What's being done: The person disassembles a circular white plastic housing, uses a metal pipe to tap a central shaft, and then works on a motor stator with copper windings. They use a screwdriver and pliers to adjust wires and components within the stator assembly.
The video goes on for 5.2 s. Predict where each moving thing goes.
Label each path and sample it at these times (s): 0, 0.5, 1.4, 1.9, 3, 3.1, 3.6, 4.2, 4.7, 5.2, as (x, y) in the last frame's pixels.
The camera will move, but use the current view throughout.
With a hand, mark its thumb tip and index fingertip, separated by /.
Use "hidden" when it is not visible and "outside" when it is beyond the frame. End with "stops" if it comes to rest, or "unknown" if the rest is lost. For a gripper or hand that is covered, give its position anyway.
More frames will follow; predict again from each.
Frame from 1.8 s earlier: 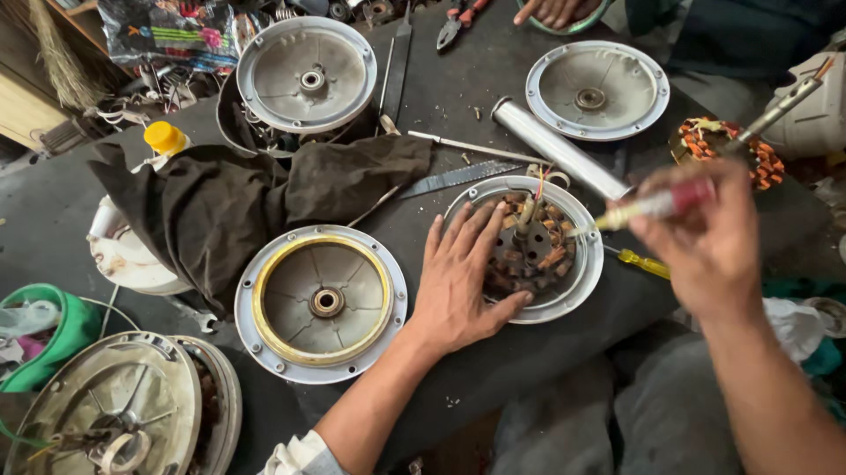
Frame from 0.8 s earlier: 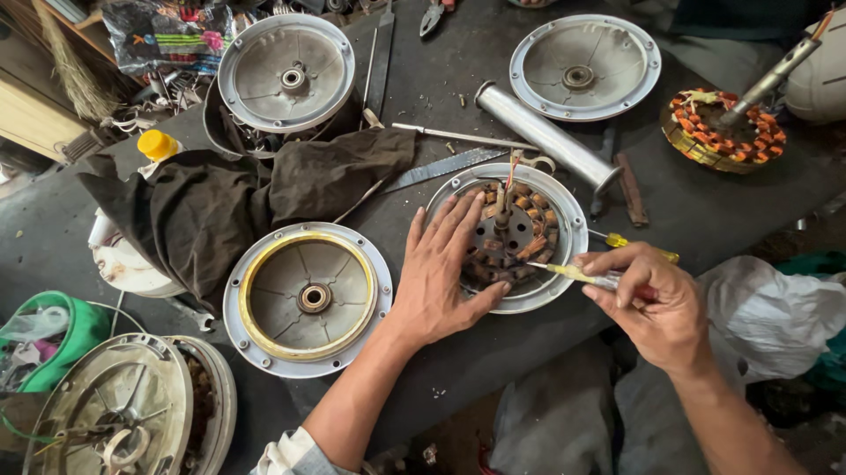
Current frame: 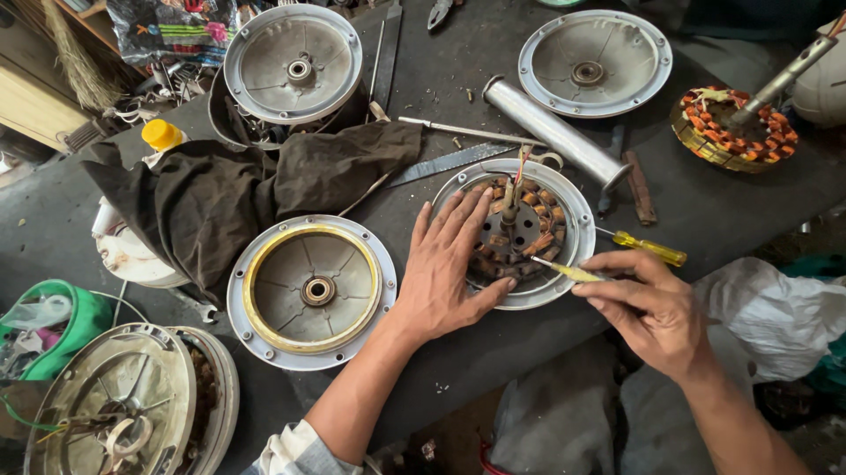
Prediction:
tester screwdriver with red cap: (588, 277) (582, 279) (572, 285) (569, 280) (558, 249) (560, 254) (548, 258) (541, 264) (524, 266) (519, 268)
left hand: (509, 285)/(485, 190) (515, 292)/(478, 184) (530, 286)/(503, 178) (531, 288)/(502, 180) (513, 298)/(512, 180) (511, 297)/(513, 178) (523, 280)/(486, 160) (499, 296)/(480, 171) (506, 302)/(478, 165) (509, 301)/(473, 165)
right hand: (591, 299)/(581, 284) (586, 298)/(576, 282) (575, 303)/(570, 284) (582, 300)/(578, 281) (590, 270)/(560, 242) (591, 272)/(562, 246) (586, 277)/(553, 248) (565, 287)/(546, 255) (563, 291)/(522, 258) (551, 297)/(521, 260)

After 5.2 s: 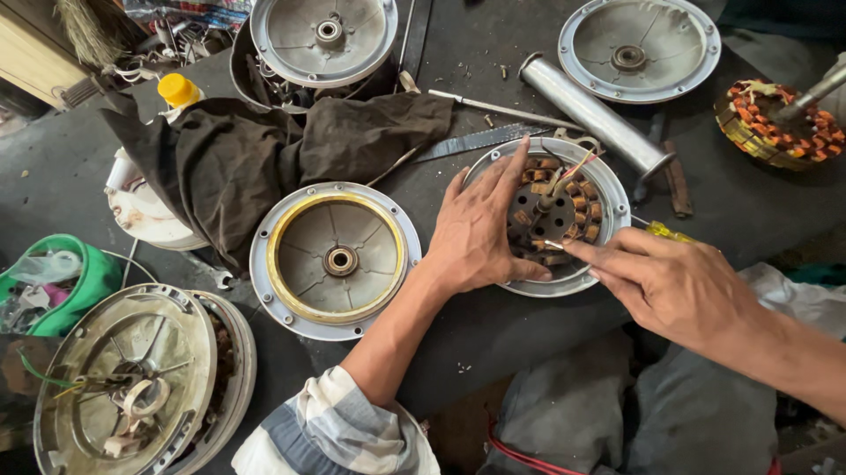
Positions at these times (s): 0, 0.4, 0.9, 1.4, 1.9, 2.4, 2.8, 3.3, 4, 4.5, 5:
tester screwdriver with red cap: (559, 247) (575, 247) (578, 247) (565, 241) (559, 240) (559, 240) hidden hidden (586, 264) (567, 276) (620, 233)
left hand: (543, 282)/(519, 136) (549, 279)/(516, 133) (553, 277)/(513, 132) (554, 277)/(514, 133) (555, 277)/(513, 136) (554, 274)/(515, 137) (554, 274)/(514, 139) (555, 270)/(517, 140) (556, 270)/(512, 136) (557, 261)/(515, 136) (560, 269)/(510, 142)
right hand: (591, 279)/(563, 239) (595, 276)/(572, 234) (599, 273)/(573, 233) (599, 276)/(580, 238) (593, 274)/(574, 244) (586, 271)/(569, 242) (576, 265)/(570, 241) (573, 262)/(570, 237) (591, 293)/(591, 271) (539, 322)/(543, 288) (622, 264)/(638, 248)

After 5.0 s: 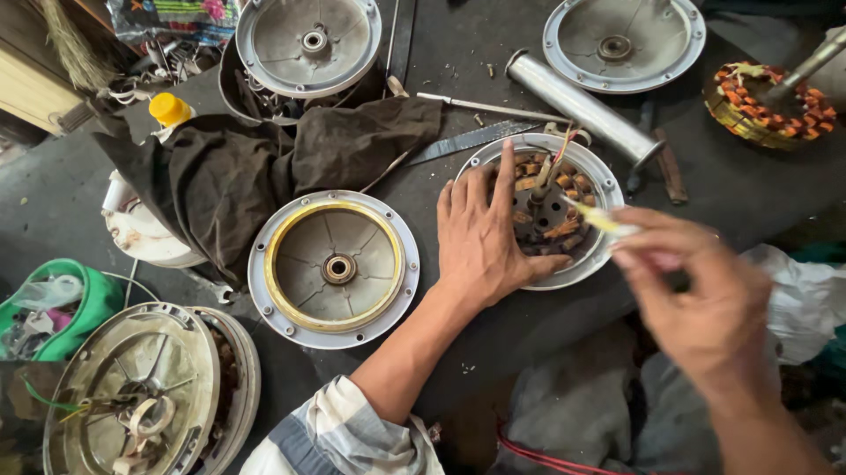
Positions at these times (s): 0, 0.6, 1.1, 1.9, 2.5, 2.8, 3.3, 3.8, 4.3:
tester screwdriver with red cap: (616, 228) (624, 255) (616, 247) (609, 230) (593, 162) (582, 161) stops
right hand: (621, 259)/(636, 243) (636, 267)/(640, 247) (640, 264)/(628, 239) (626, 248)/(622, 225) (602, 193)/(592, 171) (559, 245)/(562, 227) (558, 245)/(564, 229) (589, 245)/(602, 235) (566, 231)/(562, 217)

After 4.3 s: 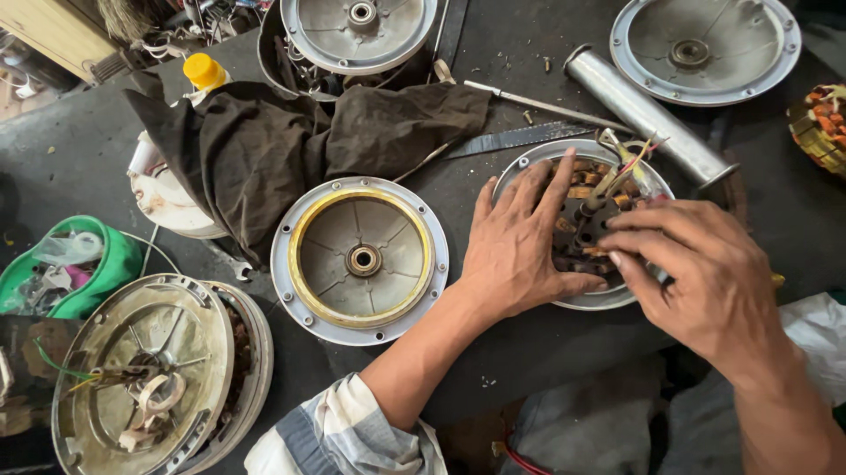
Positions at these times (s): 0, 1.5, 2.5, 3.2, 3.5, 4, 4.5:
left hand: (598, 291)/(567, 147) (601, 291)/(568, 150) (592, 285)/(570, 150) (596, 286)/(568, 148) (600, 287)/(568, 145) (604, 283)/(571, 149) (599, 239)/(602, 154)
right hand: (616, 253)/(614, 236) (608, 279)/(611, 255) (597, 264)/(603, 228) (593, 246)/(607, 221) (604, 237)/(608, 215) (614, 224)/(623, 208) (616, 236)/(620, 215)

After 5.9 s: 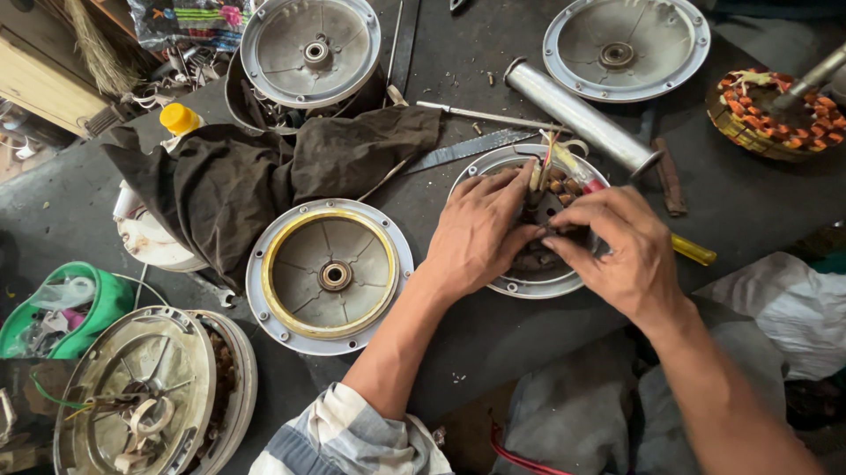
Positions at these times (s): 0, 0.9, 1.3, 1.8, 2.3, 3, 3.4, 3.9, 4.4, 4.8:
right hand: (551, 239)/(563, 220) (552, 238)/(563, 221) (562, 236)/(564, 216) (560, 235)/(558, 216) (554, 229)/(563, 211) (576, 210)/(576, 196) (569, 245)/(563, 221) (601, 221)/(557, 232) (580, 233)/(554, 221) (576, 242)/(569, 231)

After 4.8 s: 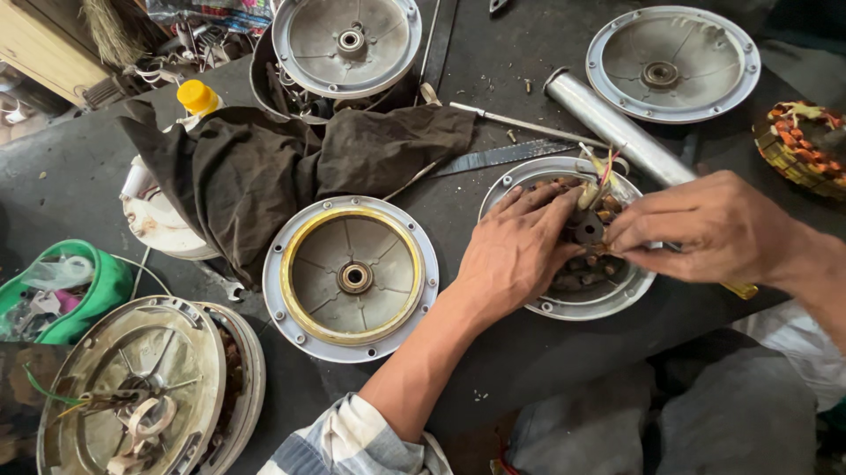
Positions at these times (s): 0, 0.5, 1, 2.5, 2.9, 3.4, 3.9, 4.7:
left hand: (579, 248)/(577, 183) (578, 254)/(577, 187) (582, 251)/(575, 190) (592, 262)/(593, 180) (570, 269)/(587, 191) (571, 259)/(588, 196) (570, 250)/(593, 185) (574, 248)/(581, 183)
right hand: (619, 261)/(614, 249) (617, 264)/(613, 245) (621, 249)/(609, 228) (640, 241)/(644, 225) (646, 255)/(639, 241) (595, 267)/(603, 248) (592, 258)/(600, 236) (600, 245)/(608, 227)

